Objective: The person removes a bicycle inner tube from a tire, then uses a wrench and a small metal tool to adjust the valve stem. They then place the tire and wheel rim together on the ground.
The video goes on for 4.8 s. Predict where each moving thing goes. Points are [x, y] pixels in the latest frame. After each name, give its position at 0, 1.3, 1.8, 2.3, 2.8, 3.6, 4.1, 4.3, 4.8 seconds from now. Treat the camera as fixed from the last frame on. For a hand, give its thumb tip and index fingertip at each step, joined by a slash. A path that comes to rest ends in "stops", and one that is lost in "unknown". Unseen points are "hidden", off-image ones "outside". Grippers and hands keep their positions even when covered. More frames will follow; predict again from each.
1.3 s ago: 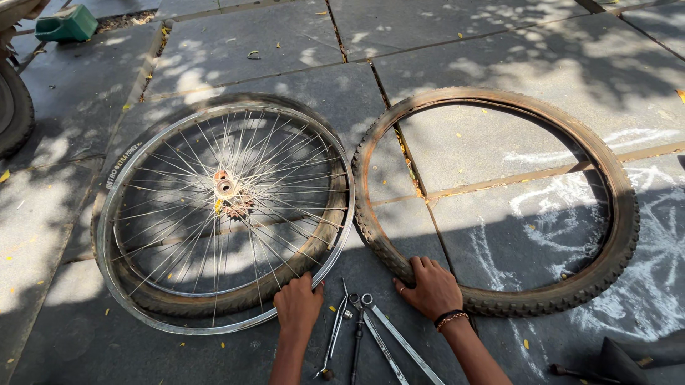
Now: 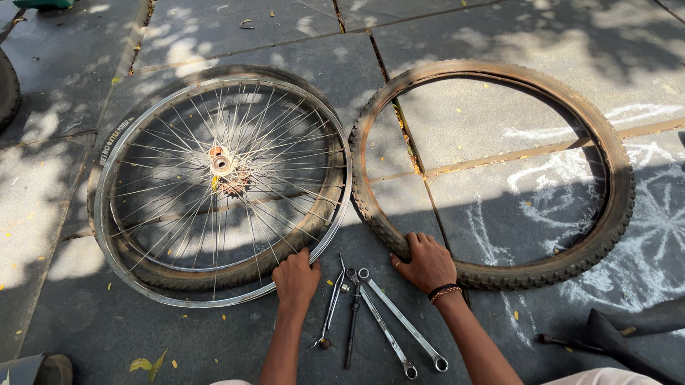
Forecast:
bare spoked metal wheel rim: [223, 188] [222, 192] [228, 194] [235, 203] [257, 209] [483, 162] [499, 171] stops
left hand: [316, 262]/[307, 263] [326, 246]/[314, 247] [336, 255]/[324, 250] [336, 241]/[325, 249] [359, 269]/[349, 247] [488, 261]/[494, 251] [485, 269]/[494, 251] [468, 265]/[474, 239] [434, 275]/[415, 245]
right hand: [391, 256]/[409, 240] [390, 258]/[406, 239] [392, 262]/[408, 239] [395, 218]/[393, 213] [365, 216]/[365, 187] [539, 252]/[571, 221] [543, 252]/[554, 251] [538, 245]/[540, 253] [536, 258]/[555, 259]

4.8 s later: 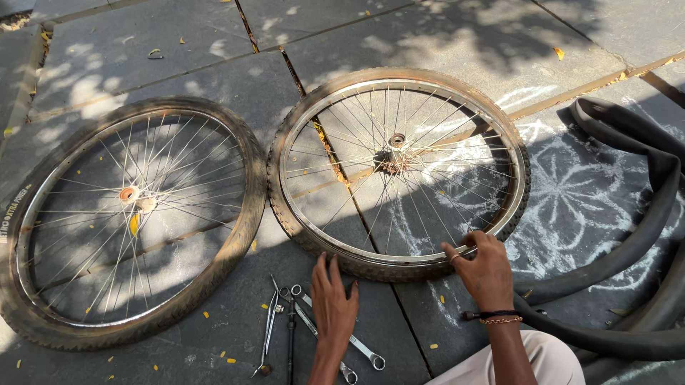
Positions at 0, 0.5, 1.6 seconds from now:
left hand: [355, 283]/[333, 257] [350, 281]/[349, 259] [382, 289]/[376, 261]
right hand: [441, 250]/[460, 246] [422, 263]/[434, 247] [415, 256]/[415, 239]

